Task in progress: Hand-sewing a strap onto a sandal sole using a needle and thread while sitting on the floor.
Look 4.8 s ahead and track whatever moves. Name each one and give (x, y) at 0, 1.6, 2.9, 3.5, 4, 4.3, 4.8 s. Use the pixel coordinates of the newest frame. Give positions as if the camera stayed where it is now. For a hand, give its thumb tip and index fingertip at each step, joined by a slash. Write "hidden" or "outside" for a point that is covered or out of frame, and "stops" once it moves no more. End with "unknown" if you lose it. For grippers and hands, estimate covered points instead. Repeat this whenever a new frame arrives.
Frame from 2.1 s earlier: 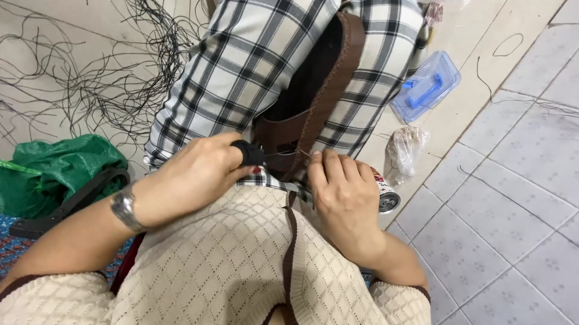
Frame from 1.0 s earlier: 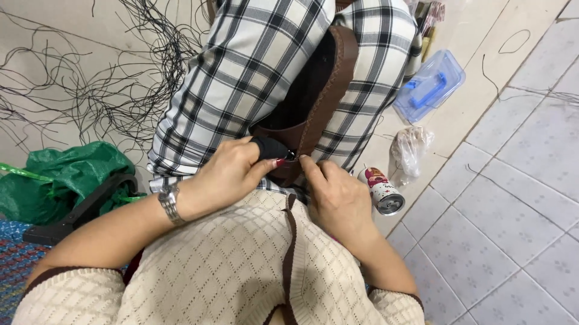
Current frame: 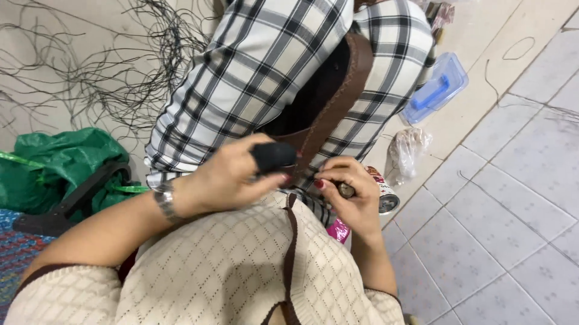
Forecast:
sewing awl with brass-tipped handle: (342, 188) (572, 301) (302, 223) (336, 167) (339, 171) (332, 164) (333, 163)
dark sewing thread: (306, 173) hidden (291, 191) (271, 151) (292, 156) (289, 156) (284, 153)
left hand: (279, 168)/(286, 159) (72, 64)/(77, 48) (279, 167)/(277, 183) (186, 91)/(174, 89) (308, 121)/(289, 130) (306, 118)/(285, 128) (304, 117)/(280, 124)
right hand: (317, 184)/(318, 177) outside (290, 222)/(284, 218) (332, 175)/(314, 156) (338, 181)/(318, 153) (341, 176)/(321, 156) (333, 167)/(315, 154)

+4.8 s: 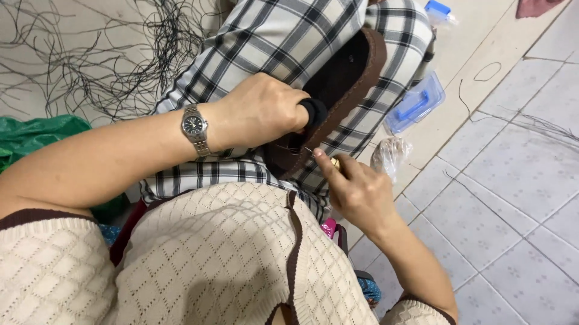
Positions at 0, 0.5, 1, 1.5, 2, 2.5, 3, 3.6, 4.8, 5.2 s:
sewing awl with brass-tipped handle: (333, 162) (323, 160) (323, 158) (324, 158) (319, 157) (315, 155) (327, 168) (342, 184) (541, 262) (332, 182)
dark sewing thread: (288, 149) (293, 151) (299, 152) (301, 157) (301, 153) (299, 151) (314, 168) (315, 165) (288, 157) (291, 162)
left hand: (311, 115)/(287, 119) (301, 120)/(285, 122) (285, 155)/(267, 147) (288, 183)/(280, 178) (289, 154)/(279, 159) (289, 152)/(273, 160) (282, 165)/(264, 170) (305, 160)/(294, 152) (96, 10)/outside (245, 177)/(216, 184)
right hand: (332, 167)/(316, 153) (324, 164)/(321, 146) (325, 164)/(322, 152) (327, 164)/(324, 152) (325, 161)/(321, 154) (328, 161)/(314, 151) (357, 206)/(341, 170) (315, 178)/(319, 175) (574, 272)/(566, 274) (315, 175)/(319, 161)

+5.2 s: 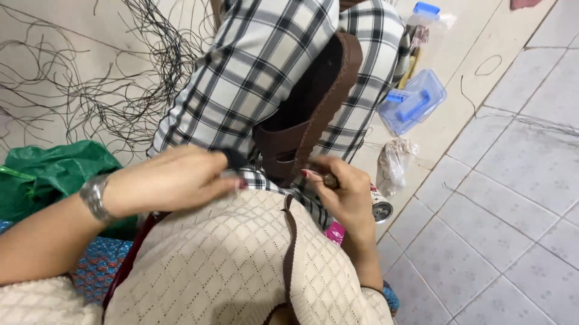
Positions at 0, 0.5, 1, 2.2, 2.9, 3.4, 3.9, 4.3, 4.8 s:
sewing awl with brass-tipped handle: (327, 180) (333, 172) (330, 176) (333, 163) (336, 161) (332, 154) (326, 161) (320, 151) (322, 149)
dark sewing thread: (285, 162) (293, 161) (293, 161) (284, 152) hidden hidden (289, 146) hidden hidden
left hand: (240, 179)/(213, 189) (297, 109)/(309, 127) (290, 120)/(301, 132) (254, 134)/(233, 137) (294, 118)/(281, 131) (295, 115)/(278, 127) (293, 119)/(276, 127) (281, 129)/(268, 134) (275, 164)/(271, 162)
right hand: (310, 174)/(313, 160) (309, 158)/(311, 163) (308, 161)/(308, 165) (328, 169)/(310, 151) (337, 171)/(319, 155) (332, 160)/(313, 149) (317, 164)/(307, 152) (325, 160)/(301, 137) (324, 156)/(295, 136)

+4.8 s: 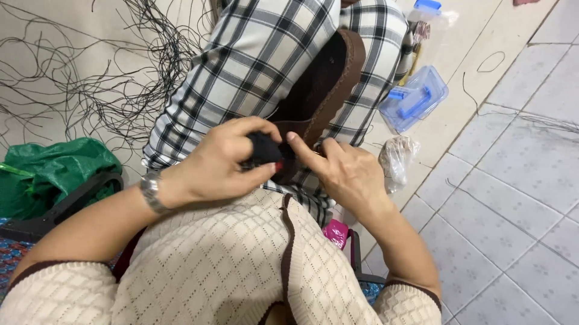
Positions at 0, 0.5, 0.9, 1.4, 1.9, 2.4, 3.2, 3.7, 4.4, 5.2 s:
sewing awl with brass-tipped handle: (318, 148) (314, 146) (315, 147) (316, 147) (340, 185) (333, 183) (318, 180) (323, 176) (329, 171) (335, 167)
dark sewing thread: hidden hidden hidden hidden (298, 164) (304, 168) (287, 161) (272, 118) (275, 135) (282, 162)
left hand: (270, 165)/(266, 163) (261, 168)/(275, 157) (267, 150)/(271, 134) (269, 161)/(277, 148) (266, 166)/(279, 157) (291, 156)/(274, 153) (266, 176)/(262, 174) unknown
right hand: (321, 155)/(291, 135) (320, 146)/(285, 132) (324, 151)/(287, 138) (319, 150)/(288, 133) (319, 185)/(318, 167) (308, 184)/(309, 185) (305, 178)/(301, 165) outside (305, 159)/(307, 165) (323, 204)/(311, 176)

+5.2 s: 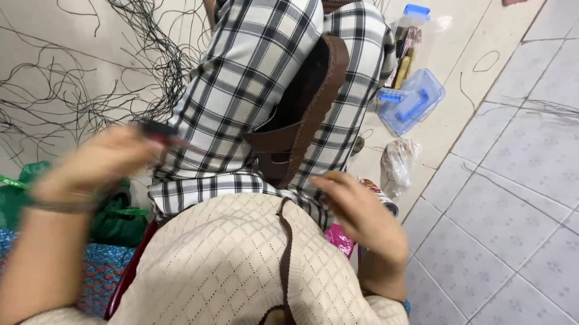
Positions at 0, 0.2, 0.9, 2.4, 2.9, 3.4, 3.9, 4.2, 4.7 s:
sewing awl with brass-tipped handle: (331, 166) (332, 164) (325, 164) (317, 142) (315, 138) (324, 155) (343, 176) (345, 173) (335, 178)
dark sewing thread: (279, 162) (262, 123) hidden hidden hidden hidden (306, 160) stops
left hand: (153, 139)/(173, 141) (27, 78)/(18, 74) (284, 118)/(270, 132) (271, 125)/(255, 131) (266, 177)/(284, 154) (275, 168)/(278, 157) (281, 151)/(285, 141) (289, 148)/(283, 138) (292, 150)/(284, 141)
right hand: (320, 203)/(307, 174) (327, 170)/(310, 147) (326, 168)/(303, 144) (329, 148)/(290, 131) (315, 146)/(285, 127) (331, 155)/(296, 135) (316, 176)/(316, 171) (319, 179)/(322, 176) (309, 176)/(309, 174)

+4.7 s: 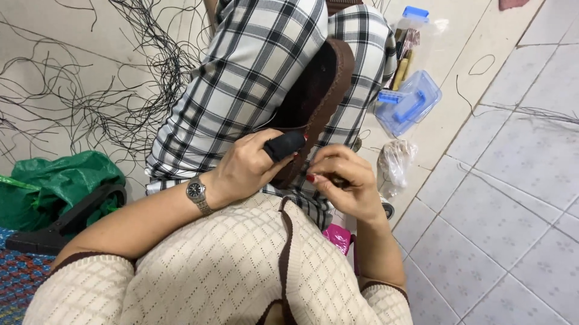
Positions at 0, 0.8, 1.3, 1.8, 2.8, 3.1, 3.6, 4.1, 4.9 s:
brown sandal: (310, 110) (310, 110) (310, 110) (310, 110) (317, 118) (312, 128) (309, 129) (317, 109) (315, 107)
sewing awl with brass-tipped handle: (337, 181) (442, 156) (499, 143) (326, 150) (339, 104) (327, 120) (334, 107) (366, 134) (341, 158)
dark sewing thread: (306, 162) (282, 115) (277, 114) (272, 113) hidden hidden hidden hidden hidden
left hand: (294, 153)/(287, 145) (259, 146)/(258, 136) (226, 139)/(211, 111) (263, 152)/(237, 150) (286, 118)/(270, 119) (280, 136)/(268, 135) (258, 77)/(258, 82) outside (285, 148)/(268, 130)
right hand: (311, 179)/(311, 177) (348, 159)/(337, 140) (490, 136)/(512, 124) (308, 139)/(311, 146) (326, 95)/(365, 53) (318, 113)/(347, 69) (320, 107)/(346, 55) (340, 129)/(370, 83) (336, 165)/(316, 141)

